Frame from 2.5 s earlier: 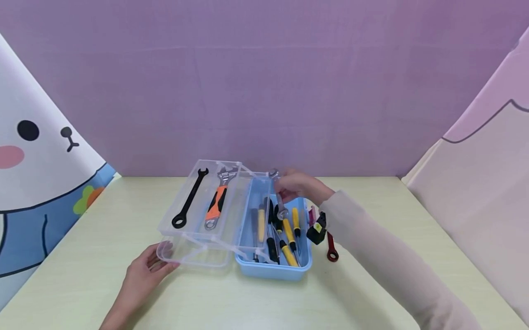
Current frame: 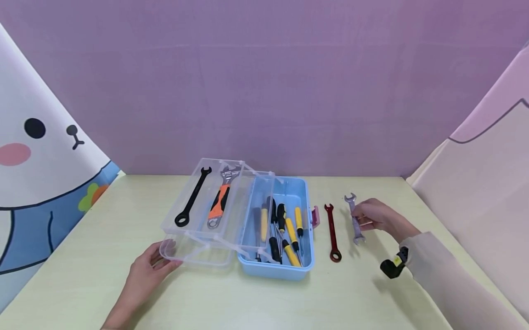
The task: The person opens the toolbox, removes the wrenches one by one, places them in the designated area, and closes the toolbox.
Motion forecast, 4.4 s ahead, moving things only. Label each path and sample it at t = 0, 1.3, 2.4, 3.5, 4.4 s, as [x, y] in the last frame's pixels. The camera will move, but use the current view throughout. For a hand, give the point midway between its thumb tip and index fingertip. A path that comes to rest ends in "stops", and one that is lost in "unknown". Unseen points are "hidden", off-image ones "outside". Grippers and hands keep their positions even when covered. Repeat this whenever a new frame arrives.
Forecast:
silver open-end wrench: [355, 219] [356, 233] stops
right hand: [349, 217] [352, 231] [354, 233] [355, 226] [341, 199]

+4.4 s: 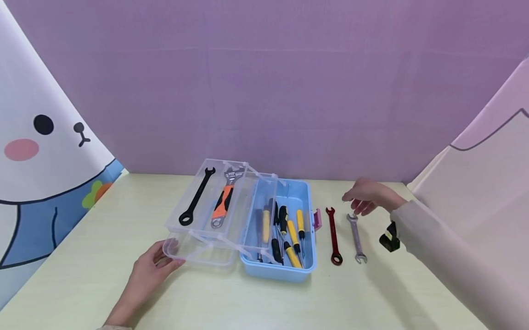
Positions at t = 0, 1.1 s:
right hand: [342, 202] [291, 172]

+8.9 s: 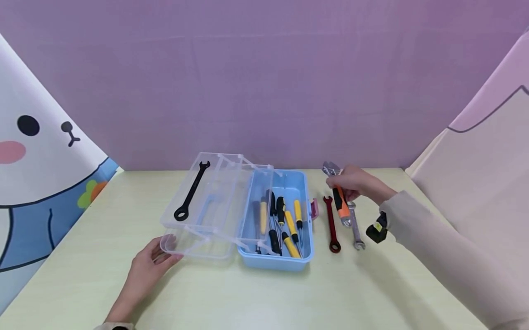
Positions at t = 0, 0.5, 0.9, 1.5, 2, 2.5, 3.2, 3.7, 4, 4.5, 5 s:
orange-handled adjustable wrench: [339, 194] [352, 201] [363, 209] [371, 219] [376, 225] stops
right hand: [333, 190] [348, 197] [358, 203] [367, 213] [373, 220] [375, 222] [372, 223] [373, 224] [373, 222] [365, 205] [342, 186]

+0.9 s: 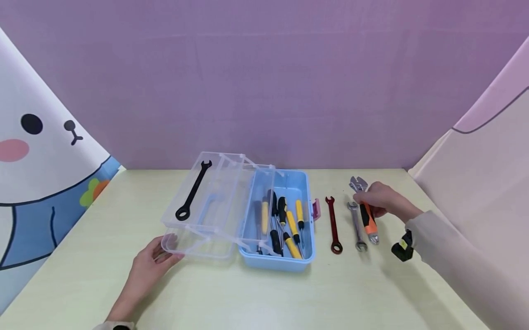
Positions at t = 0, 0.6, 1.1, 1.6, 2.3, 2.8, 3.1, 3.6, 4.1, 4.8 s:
orange-handled adjustable wrench: [365, 210] [373, 220] [379, 227] stops
right hand: [360, 204] [369, 214] [375, 221] [377, 223] [374, 224] [375, 225] [376, 224] [367, 206] [344, 186] [308, 171]

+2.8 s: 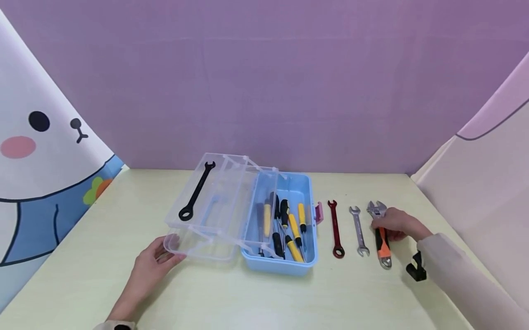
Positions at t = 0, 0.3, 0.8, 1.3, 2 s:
right hand: [378, 230] [378, 228] [370, 210] [347, 190] [311, 174]

